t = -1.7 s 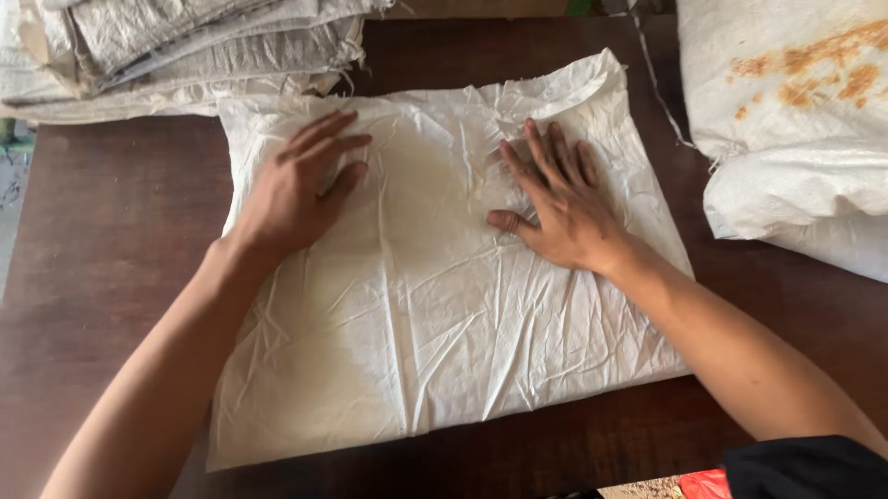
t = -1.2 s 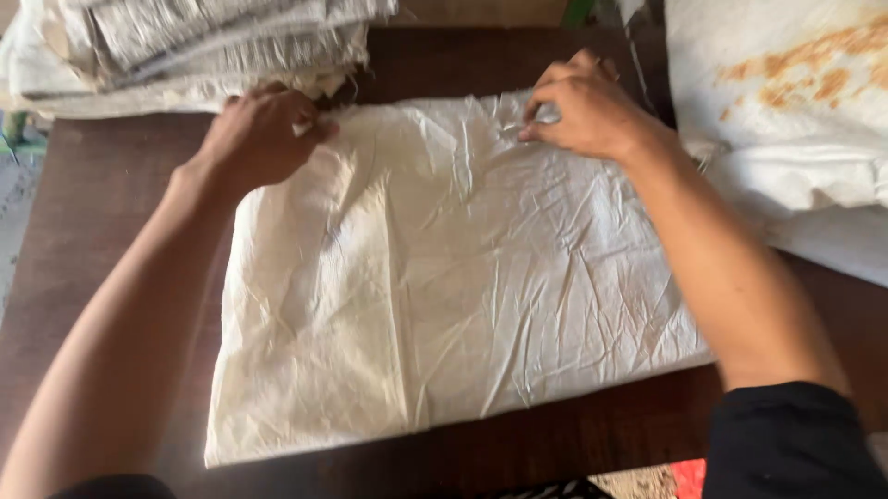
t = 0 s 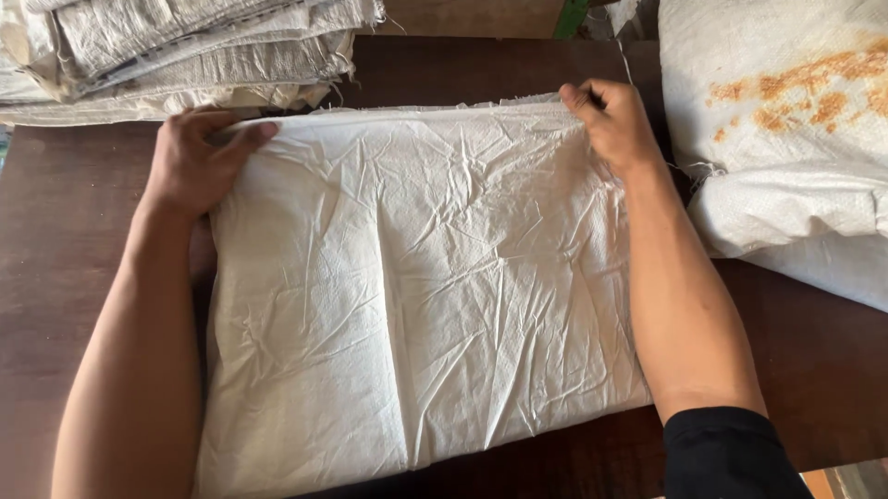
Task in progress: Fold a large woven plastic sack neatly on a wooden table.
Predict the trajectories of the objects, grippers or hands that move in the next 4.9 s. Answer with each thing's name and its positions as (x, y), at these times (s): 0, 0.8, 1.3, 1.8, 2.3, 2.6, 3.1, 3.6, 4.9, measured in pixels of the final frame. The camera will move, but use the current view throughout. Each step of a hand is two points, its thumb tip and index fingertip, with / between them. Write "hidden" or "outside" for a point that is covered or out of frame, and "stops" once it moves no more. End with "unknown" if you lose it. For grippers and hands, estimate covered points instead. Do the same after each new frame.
white woven plastic sack: (427, 288) (434, 287) (433, 287) (432, 286) (434, 290) (434, 286) (449, 261) (449, 261) (441, 261)
left hand: (272, 135)/(252, 129) (258, 113)/(232, 129) (262, 118)/(228, 128) (249, 119)/(222, 122) (237, 113)/(222, 117) (362, 147)/(351, 92) (490, 260)/(500, 191) (457, 225)/(457, 154) (301, 257)/(275, 206)
right hand: (563, 94)/(569, 113) (584, 103)/(587, 98) (630, 73)/(625, 94) (603, 83)/(612, 96) (586, 93)/(615, 98) (582, 91)/(613, 95) (598, 63)/(626, 43) (509, 237)/(520, 169) (594, 256)/(603, 193)

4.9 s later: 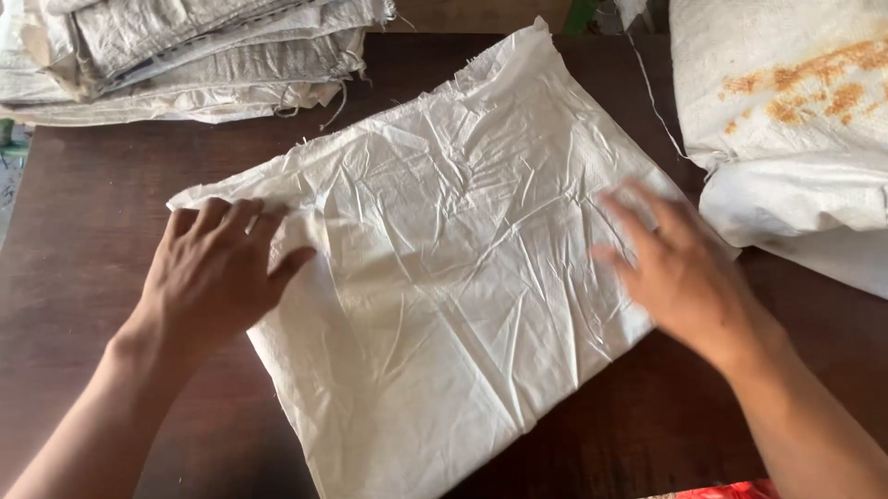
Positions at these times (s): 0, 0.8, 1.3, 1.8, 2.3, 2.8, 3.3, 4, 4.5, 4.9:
white woven plastic sack: (451, 256) (528, 183) (531, 131) (526, 134) (523, 139) (525, 134) (521, 135) (526, 148) (505, 211) (483, 221)
left hand: (310, 253)/(284, 203) (406, 325)/(402, 276) (392, 265)/(411, 245) (385, 263)/(380, 216) (405, 284)/(415, 256) (399, 271)/(412, 248) (387, 267)/(378, 247) (399, 309)/(413, 221) (370, 241)/(404, 232) (339, 206)/(333, 185)
right hand: (602, 251)/(611, 188) (543, 275)/(538, 206) (542, 324)/(526, 246) (544, 288)/(530, 241) (555, 268)/(542, 240) (557, 259)/(545, 226) (574, 239)/(518, 232) (540, 289)/(528, 265) (607, 360)/(558, 320) (645, 281)/(621, 208)

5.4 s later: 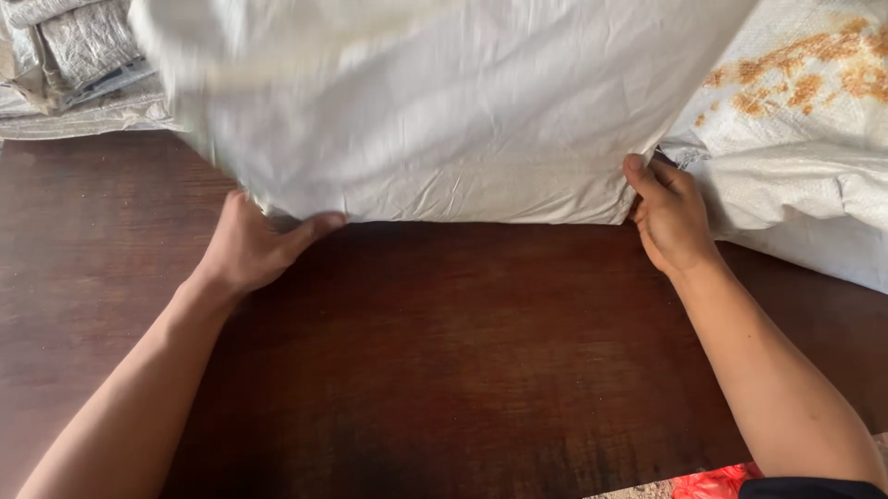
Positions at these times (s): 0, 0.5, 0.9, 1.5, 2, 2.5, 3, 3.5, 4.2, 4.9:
white woven plastic sack: (444, 104) (453, 149) (466, 153) (460, 211) (463, 160) (466, 115) (466, 123) (470, 130) (467, 145) (472, 146)
left hand: (337, 222)/(332, 205) (332, 180)/(306, 186) (344, 219)/(330, 191) (302, 192)/(285, 232) (344, 212)/(319, 171) (407, 267)/(418, 216) (429, 258)/(425, 243) (458, 252)/(415, 196) (431, 236)/(416, 228) (416, 239)/(405, 219)
right hand: (632, 164)/(616, 174) (607, 192)/(615, 209) (625, 188)/(633, 165) (586, 206)/(629, 187) (542, 236)/(527, 197) (511, 272)/(516, 199) (486, 273)/(494, 201) (550, 178)/(550, 166) (531, 169)/(531, 168) (575, 242)/(602, 208)

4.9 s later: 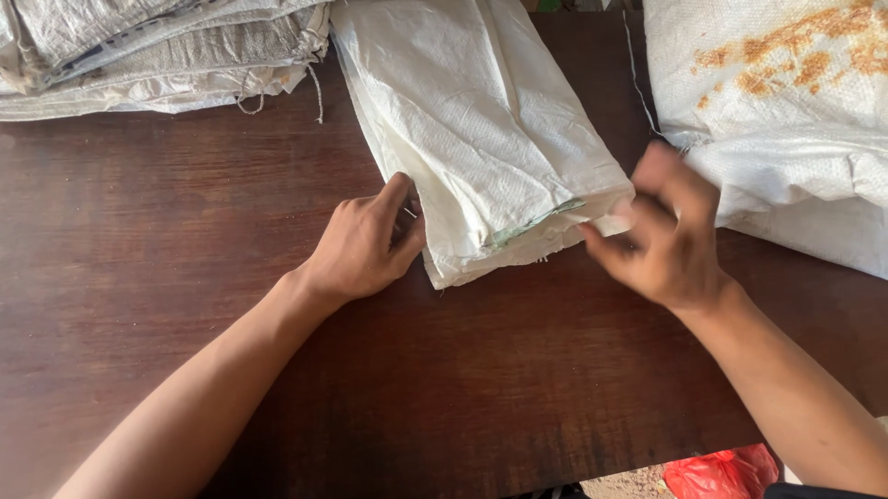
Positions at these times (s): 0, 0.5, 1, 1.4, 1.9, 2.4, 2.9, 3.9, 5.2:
white woven plastic sack: (479, 128) (491, 126) (492, 134) (488, 139) (481, 126) (489, 139) (509, 182) (427, 181) (442, 177)
left hand: (419, 224)/(407, 204) (422, 229)/(412, 205) (437, 231)/(434, 212) (441, 255)/(451, 233) (415, 235)/(437, 212) (431, 255)/(443, 226) (399, 156)/(390, 97) (371, 352)/(359, 293) (406, 339)/(418, 318)
right hand: (582, 229)/(614, 193) (613, 206)/(646, 141) (551, 262)/(570, 229) (520, 316)/(501, 227) (495, 272)/(504, 227) (461, 287)/(483, 256) (624, 292)/(558, 292) (611, 126)/(600, 119) (602, 135)/(600, 132)

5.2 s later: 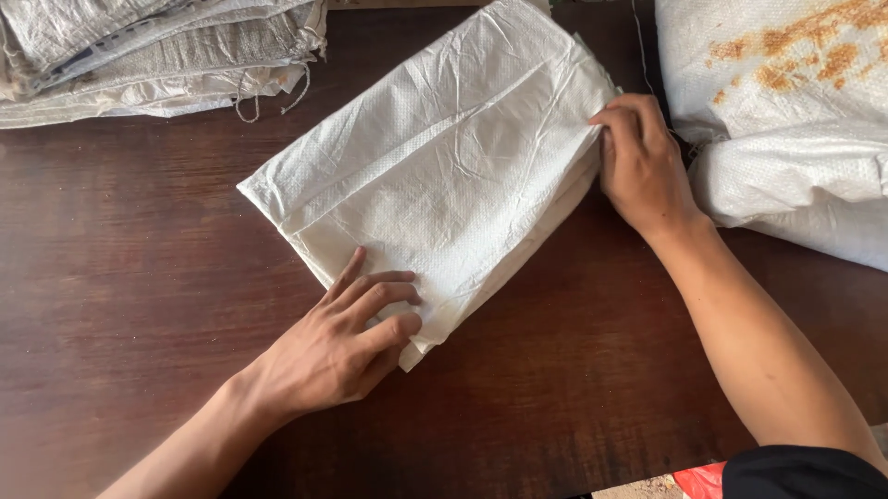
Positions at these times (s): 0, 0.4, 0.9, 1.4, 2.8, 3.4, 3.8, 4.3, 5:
white woven plastic sack: (437, 177) (442, 163) (473, 190) (494, 247) (478, 243) (518, 127) (506, 105) (497, 89) (490, 86)
left hand: (404, 348)/(416, 326) (416, 369)/(430, 337) outside/(530, 422) (386, 106)/(355, 62) (401, 102)/(371, 89) (450, 281)/(455, 162) (401, 227)/(411, 174) (377, 200)/(399, 162) (371, 217)/(395, 185)
right hand: (602, 129)/(600, 126) (597, 145)/(596, 134) (475, 201)/(521, 115) (497, 255)/(478, 155) (507, 216)/(509, 146) (553, 137)/(580, 93) (494, 277)/(492, 161) (583, 227)/(578, 185) (571, 238)/(575, 214)

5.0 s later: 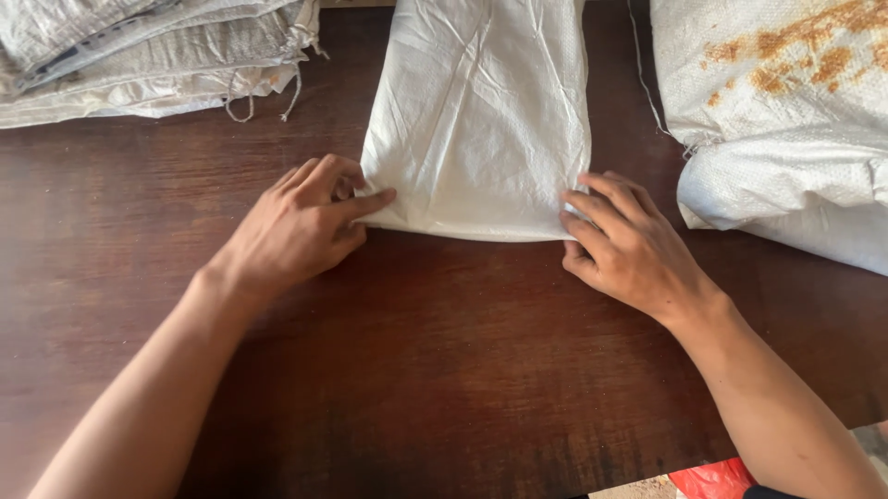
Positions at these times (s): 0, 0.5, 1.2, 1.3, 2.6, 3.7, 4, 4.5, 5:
left hand: (362, 225)/(387, 193) (380, 244)/(395, 199) (387, 258)/(409, 206) (387, 246)/(397, 209) (370, 219)/(369, 200) (387, 231)/(395, 215) (390, 236)/(391, 209) (381, 215)/(375, 204) (381, 220)/(375, 201)
right hand: (564, 246)/(567, 221) (600, 210)/(599, 201) (570, 241)/(579, 204) (582, 233)/(578, 205) (603, 201)/(592, 190) (572, 221)/(555, 207) (597, 204)/(571, 204) (573, 213)/(563, 195) (563, 224)/(559, 194)

